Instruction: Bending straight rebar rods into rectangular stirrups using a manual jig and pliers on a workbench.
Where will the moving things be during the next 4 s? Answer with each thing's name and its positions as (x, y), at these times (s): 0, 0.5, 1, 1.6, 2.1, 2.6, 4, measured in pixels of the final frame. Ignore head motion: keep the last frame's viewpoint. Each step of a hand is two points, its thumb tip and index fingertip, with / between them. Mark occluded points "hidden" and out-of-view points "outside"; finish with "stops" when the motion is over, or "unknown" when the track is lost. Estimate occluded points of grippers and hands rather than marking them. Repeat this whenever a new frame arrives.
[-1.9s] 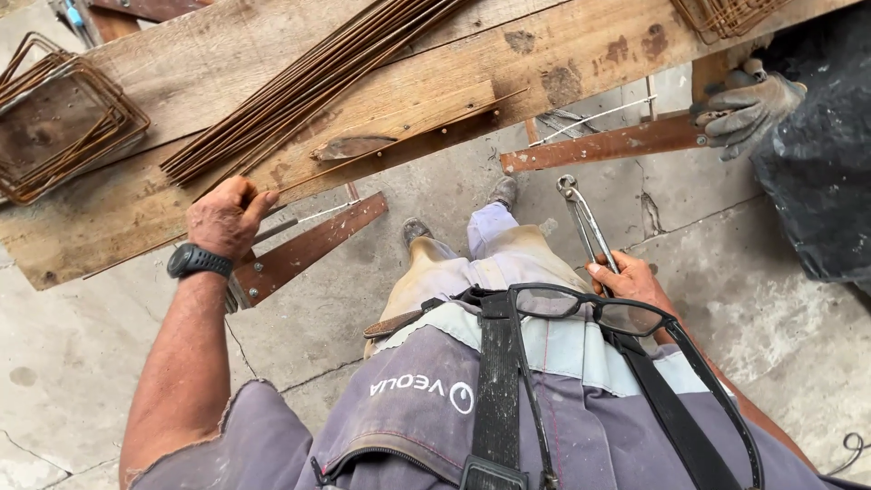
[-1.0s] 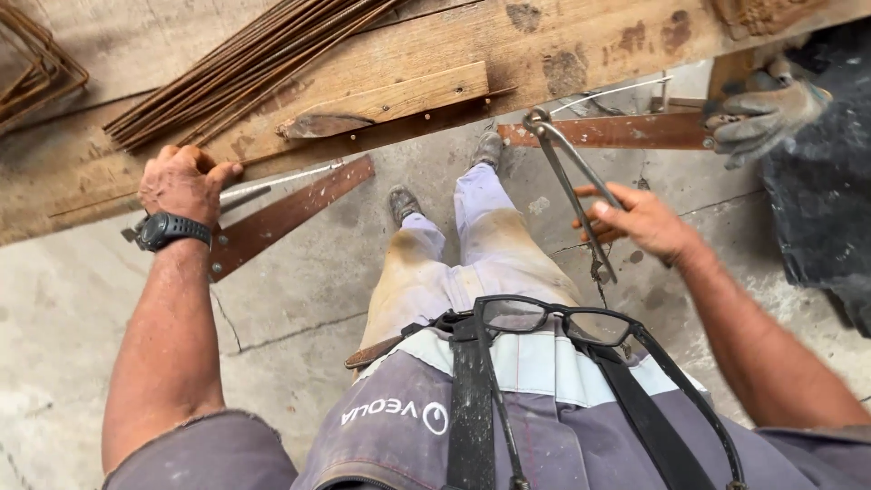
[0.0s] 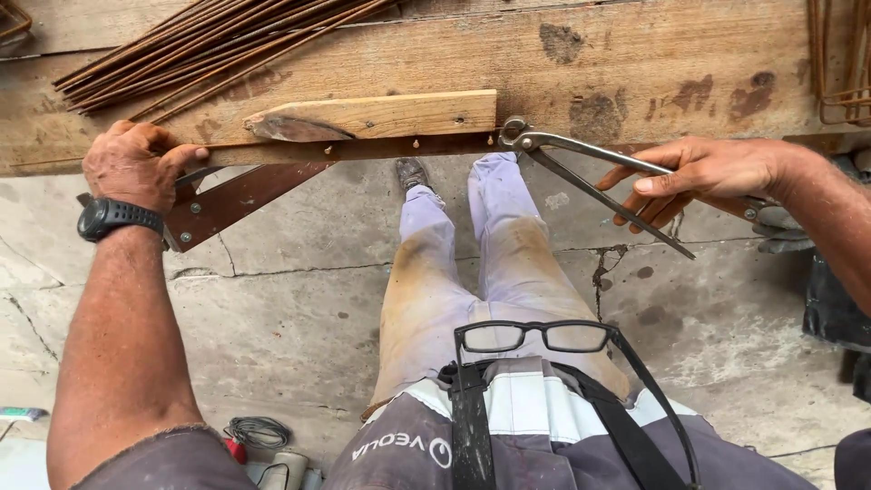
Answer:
long steel pincer pliers: (592, 169) (593, 168) (525, 205) (435, 203) (505, 235) (475, 157) (565, 74)
thin rusty rebar rod: (256, 144) (256, 142) (253, 133) (245, 123) (288, 111) (416, 185) (503, 140)
left hand: (208, 148)/(169, 143) (207, 148)/(168, 143) (208, 140)/(173, 135) (204, 137)/(170, 130) (218, 131)/(199, 128) (401, 194)/(416, 195) (317, 149)/(338, 175)
right hand: (635, 190)/(599, 191) (613, 202)/(628, 216) (513, 274)/(535, 259) (379, 233)/(387, 234) (476, 267)/(460, 260) (437, 201)/(436, 188) (575, 136)/(594, 130)

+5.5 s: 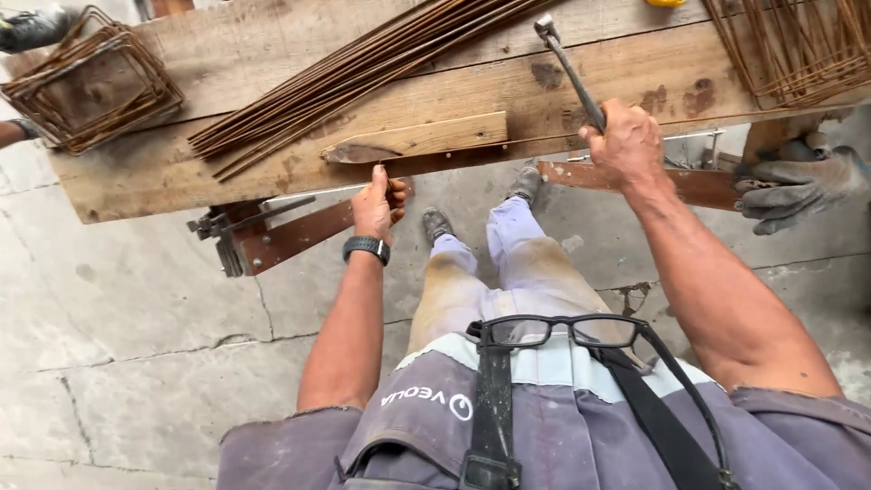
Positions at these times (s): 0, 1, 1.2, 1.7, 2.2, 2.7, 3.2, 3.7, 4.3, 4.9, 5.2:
long steel pincer pliers: (576, 82) (603, 170) (590, 172) (589, 166) (534, 206) (479, 209) (486, 215) (545, 224) (580, 171) (568, 150) (619, 111)
thin rusty rebar rod: (544, 139) (559, 137) (556, 138) (554, 139) (538, 173) (510, 187) (514, 191) (516, 180) (518, 150) (501, 165) (532, 141)
left hand: (377, 167)/(400, 186) (383, 168)/(400, 186) (382, 169)/(399, 187) (380, 170)/(399, 189) (384, 167)/(404, 189) (386, 164)/(409, 192) (387, 166)/(411, 189) (384, 167)/(412, 186) (377, 167)/(408, 184) (409, 213)/(425, 222) (430, 194)/(444, 206)
right hand: (584, 132)/(599, 124) (623, 186)/(602, 181) (612, 185)/(589, 187) (605, 174)/(600, 196) (520, 260)/(533, 255) (437, 235)/(443, 233) (463, 240)/(454, 235) (515, 243)/(515, 246) (549, 219)/(552, 223) (574, 194)/(578, 203) (621, 160)/(640, 135)

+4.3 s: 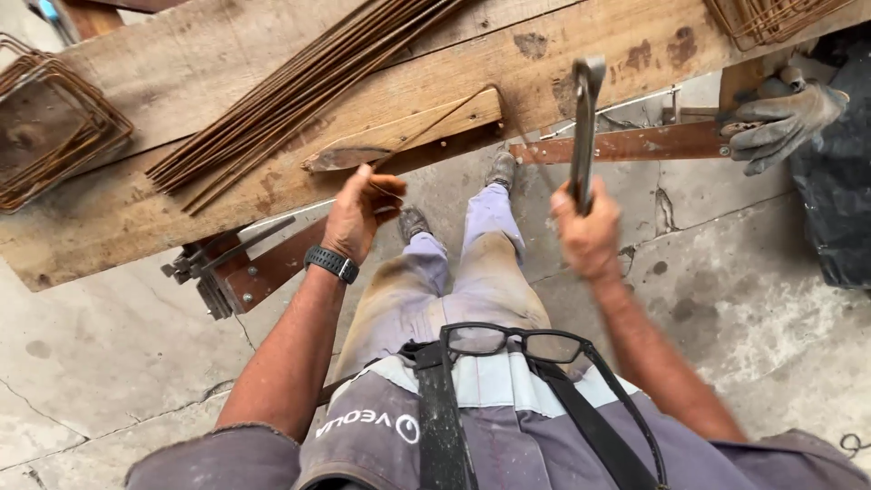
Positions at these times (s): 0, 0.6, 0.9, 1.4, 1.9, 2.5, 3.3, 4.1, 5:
long steel pincer pliers: (584, 136) (573, 114) (609, 69) (589, 53) (589, 53) (589, 53) (589, 53) (565, 52) (604, 104)
thin rusty rebar rod: (514, 125) (501, 143) (532, 112) (558, 79) (546, 80) (536, 88) (522, 113) (466, 136) (483, 127)
large stack of rebar stirrups: (769, 19) (769, 19) (769, 19) (769, 19) outside outside outside outside outside
left hand: (366, 166)/(402, 180) (413, 210)/(430, 217) (434, 184)/(450, 195) (472, 153)/(486, 164) (475, 150)/(485, 165) (468, 159)/(478, 173) (457, 195)/(471, 206) (423, 218)/(443, 225) (451, 206)/(473, 213)
right hand: (559, 192)/(563, 196) (586, 159)/(589, 169) (619, 119)/(634, 91) (665, 8)/outside outside outside outside (601, 97)/(610, 54) (637, 126)/(633, 139)

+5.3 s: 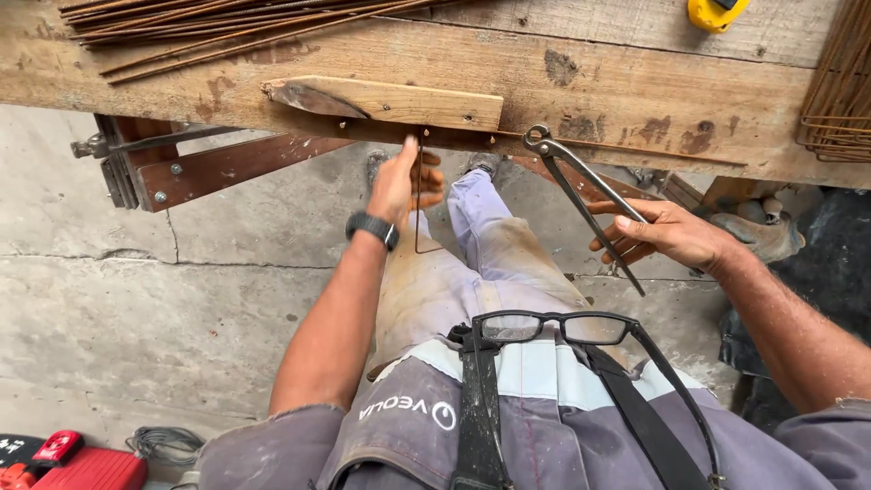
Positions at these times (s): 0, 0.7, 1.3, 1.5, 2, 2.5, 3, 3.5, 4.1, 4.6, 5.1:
long steel pincer pliers: (585, 191) (579, 182) (575, 181) (564, 188) (485, 212) (455, 204) (446, 200) (441, 195) (544, 232) (534, 210) (526, 210)
left hand: (411, 139)/(438, 162) (422, 128)/(440, 156) (421, 129)/(439, 158) (421, 129)/(437, 158) (423, 126)/(440, 157) (426, 127)/(442, 158) (432, 130)/(443, 161) (430, 130)/(442, 165) (425, 129)/(434, 177) (418, 130)/(438, 180) (424, 152)/(428, 177)
right hand: (617, 223)/(590, 211) (611, 205)/(576, 203) (613, 211)/(604, 246) (594, 259)/(606, 259) (447, 289)/(451, 280) (396, 265)/(400, 259) (382, 253)/(386, 248) (373, 243)/(379, 236) (477, 281)/(478, 279) (477, 263)/(481, 265) (478, 263)/(482, 264)

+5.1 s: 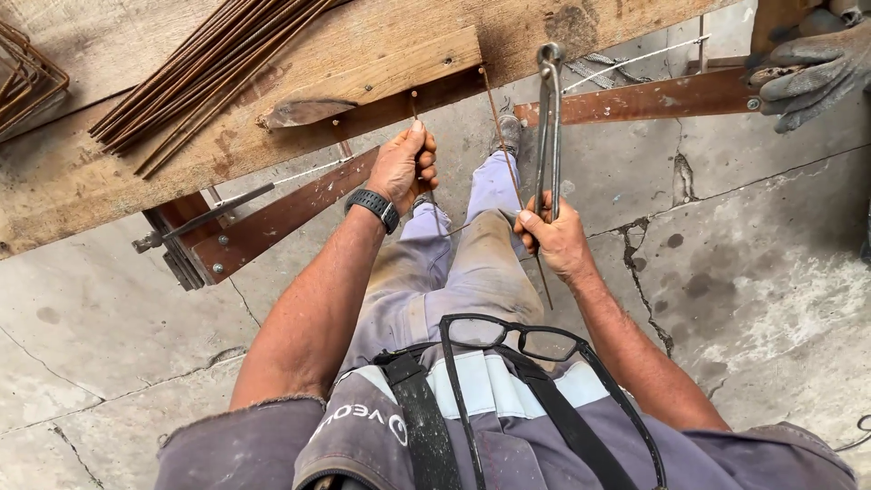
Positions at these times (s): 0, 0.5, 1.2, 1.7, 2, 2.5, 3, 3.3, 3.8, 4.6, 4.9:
long steel pincer pliers: (548, 136) (545, 136) (527, 62) outside outside (433, 52) (445, 21) (479, 9) (605, 56) (581, 79) (573, 86)
thin rusty rebar rod: (463, 72) (462, 70) (451, 62) (330, 0) outside (388, 108) (389, 98) (387, 101) (387, 98) (388, 108) (388, 109)
left hand: (420, 119)/(435, 143) (425, 120)/(438, 129) (422, 111)/(433, 113) (197, 43)/(234, 38) (150, 41)/(233, 47) (328, 132)/(354, 162) (332, 121)/(358, 153) (338, 124)/(364, 148) (334, 119)/(361, 150) stops
right hand: (521, 212)/(527, 212) (513, 218)/(519, 216) (530, 201)/(538, 176) (474, 105)/(482, 75) (508, 52)/(499, 41) (525, 61)/(522, 53) (512, 51)/(523, 42) (526, 48)/(547, 33) (642, 83)/(635, 102) (632, 79)/(615, 113) (615, 127)/(636, 135)

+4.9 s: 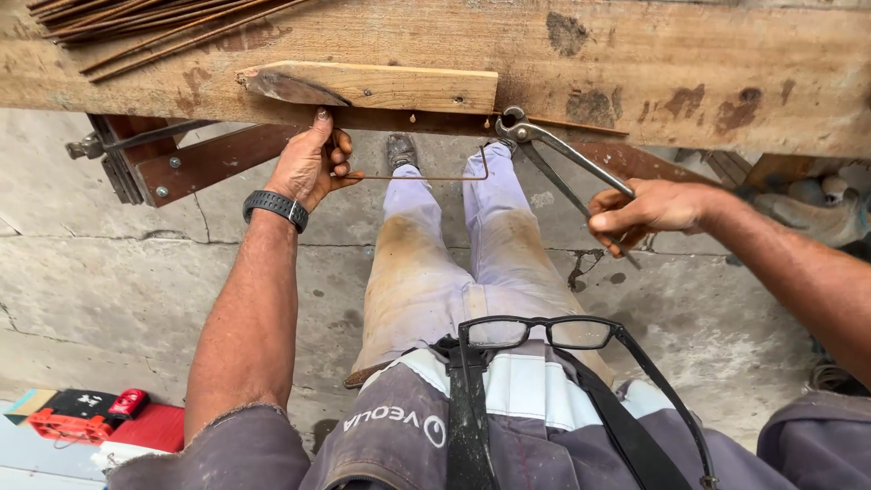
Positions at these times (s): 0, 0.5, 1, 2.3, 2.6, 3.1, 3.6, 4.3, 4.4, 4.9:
long steel pincer pliers: (572, 166) (492, 191) (452, 188) (455, 192) (457, 205) (545, 163) (491, 219) (465, 198) (462, 195) (457, 197)
thin rusty rebar rod: (388, 110) (396, 101) stops
right hand: (589, 224)/(604, 237) (454, 259)/(455, 255) (399, 232)/(399, 231) (416, 229)/(403, 225) (427, 248)/(414, 221) (504, 209)/(505, 205) (486, 250)/(478, 225) (449, 224)/(420, 232) (436, 222)/(413, 233) (421, 221)/(406, 232)

